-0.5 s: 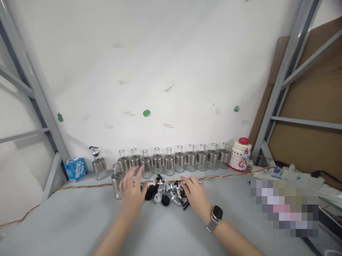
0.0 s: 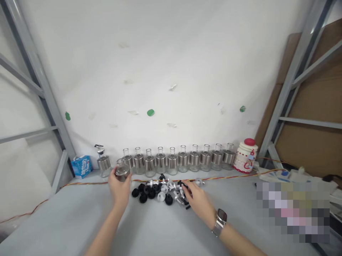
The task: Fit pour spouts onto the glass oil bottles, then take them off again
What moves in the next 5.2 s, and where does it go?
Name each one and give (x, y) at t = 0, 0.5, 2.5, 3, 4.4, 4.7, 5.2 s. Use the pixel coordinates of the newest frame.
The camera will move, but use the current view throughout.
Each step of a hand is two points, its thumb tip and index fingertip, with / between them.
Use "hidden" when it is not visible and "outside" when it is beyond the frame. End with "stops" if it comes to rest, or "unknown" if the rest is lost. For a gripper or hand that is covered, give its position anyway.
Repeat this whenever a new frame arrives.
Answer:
glass oil bottle with steel sleeve: (122, 172) (112, 171) (116, 161) stops
glass oil bottle with steel sleeve: (104, 164) (104, 164) (120, 161) (145, 185) (149, 181) (147, 179) (124, 174)
silver and black pour spout: (100, 149) (100, 149) (130, 151) (171, 200) (171, 197) (172, 197) (182, 210)
left hand: (129, 172)/(116, 166) (120, 172)/(108, 167) (127, 162)/(117, 152) (159, 194)/(166, 189) (153, 186)/(163, 180) (151, 184)/(162, 179) (135, 176)/(140, 169)
right hand: (185, 187)/(182, 182) (183, 190)/(179, 184) (173, 199)/(176, 192) (173, 209)/(173, 209) (175, 203)/(171, 192) (175, 202)/(170, 192) (174, 207)/(172, 212)

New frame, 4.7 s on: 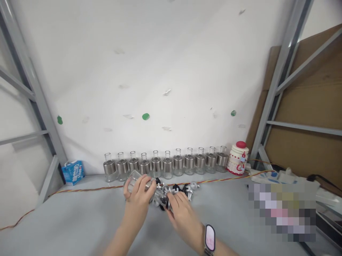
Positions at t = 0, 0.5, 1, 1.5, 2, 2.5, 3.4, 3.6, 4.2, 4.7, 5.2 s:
glass oil bottle with steel sleeve: (141, 185) (118, 180) (111, 183) (105, 185) stops
silver and black pour spout: (166, 203) (175, 216) (174, 203) (174, 210) (164, 204) (164, 207) (169, 205) (167, 206) (156, 206) (155, 208) (163, 208)
left hand: (145, 190)/(156, 184) (129, 182)/(135, 175) unknown
right hand: (169, 208)/(165, 198) (168, 213)/(166, 218) (174, 192)/(174, 205) (174, 189)/(163, 200) (168, 201)/(166, 208) (165, 213)/(166, 220) (170, 211)/(171, 217) (171, 204)/(169, 217) (160, 223)/(164, 224) (162, 232)/(163, 225) (163, 213)/(165, 219)

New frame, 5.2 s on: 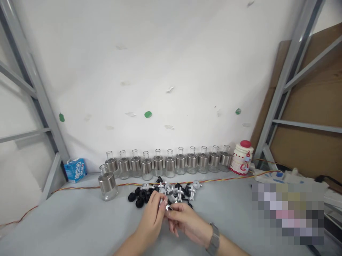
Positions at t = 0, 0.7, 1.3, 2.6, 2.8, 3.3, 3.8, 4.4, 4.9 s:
silver and black pour spout: hidden hidden (152, 192) (159, 202) (165, 205) (168, 207) (168, 205) (168, 210) (169, 210)
left hand: (164, 201)/(168, 205) (165, 197)/(169, 197) (152, 187)/(153, 198) (160, 193)/(163, 195) (162, 195)/(167, 195) (168, 197)/(170, 199) unknown
right hand: (166, 211)/(168, 218) (167, 210)/(170, 216) (164, 227)/(171, 227) (171, 203)/(176, 215) (167, 209)/(169, 215) (171, 198)/(170, 208) (173, 197)/(169, 202) (170, 208)/(169, 201) (173, 206)/(170, 204)

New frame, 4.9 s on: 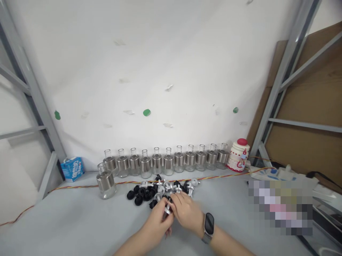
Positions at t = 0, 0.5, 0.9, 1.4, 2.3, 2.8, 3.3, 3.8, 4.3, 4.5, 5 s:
silver and black pour spout: (168, 207) (169, 207) (156, 193) (164, 204) (165, 212) (165, 212) hidden hidden hidden hidden hidden
silver and black pour spout: (194, 183) (194, 183) (194, 183) (193, 183) (187, 182) (176, 195) (170, 198) (168, 198) (167, 202) (167, 204) (166, 207)
left hand: (173, 212)/(172, 212) (173, 210)/(173, 213) (160, 193)/(160, 186) (168, 213)/(166, 196) (156, 209)/(156, 202) (162, 190)/(157, 198) (169, 201)/(164, 201) (169, 205)/(169, 202) (163, 196)/(162, 207) (164, 199)/(162, 209) (163, 201)/(166, 207)
right hand: (172, 203)/(169, 201) (186, 183)/(182, 195) (186, 176)/(182, 170) (198, 181)/(192, 178) (189, 174)/(184, 175) (176, 186)/(171, 191) (172, 193)/(170, 186) (173, 191)/(175, 195) (171, 200)/(168, 205) (172, 202)/(168, 207) (168, 203)/(169, 212)

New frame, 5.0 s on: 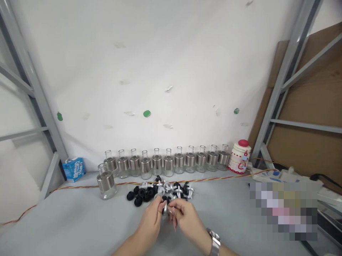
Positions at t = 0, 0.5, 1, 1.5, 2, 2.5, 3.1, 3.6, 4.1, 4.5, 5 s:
silver and black pour spout: (166, 208) (163, 204) (165, 210) (167, 208) (164, 203) (164, 211) (167, 203) (169, 206) (178, 190) hidden hidden
left hand: (163, 202)/(166, 209) (160, 191)/(163, 202) (160, 202)/(165, 214) (164, 203)/(165, 206) (161, 190)/(166, 207) (159, 199)/(160, 216) (161, 195)/(162, 210) (164, 201)/(166, 206) (150, 186)/(151, 192) (167, 209)/(172, 192) (155, 187)/(155, 184)
right hand: (167, 205)/(168, 214) (168, 206)/(167, 210) (174, 211)/(168, 217) (168, 196)/(173, 215) (169, 207)/(167, 205) (175, 214)/(168, 219) (172, 196)/(173, 211) (174, 196)/(174, 213) (180, 180)/(181, 198) (171, 196)/(176, 209) (191, 187)/(186, 186)

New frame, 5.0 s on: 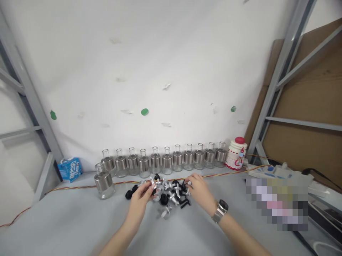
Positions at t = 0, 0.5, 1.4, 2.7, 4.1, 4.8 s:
silver and black pour spout: (153, 185) (154, 186) (156, 186) (171, 202) (148, 198) (149, 202)
left hand: (153, 185)/(154, 183) (155, 186)/(156, 184) (156, 188)/(157, 186) (172, 208)/(173, 204) (146, 184)/(153, 196) (149, 189)/(151, 191)
right hand: (189, 184)/(185, 183) (186, 192)/(179, 194) (185, 192)/(179, 191) (172, 192)/(170, 190) (187, 184)/(184, 185) (186, 189)/(182, 190)

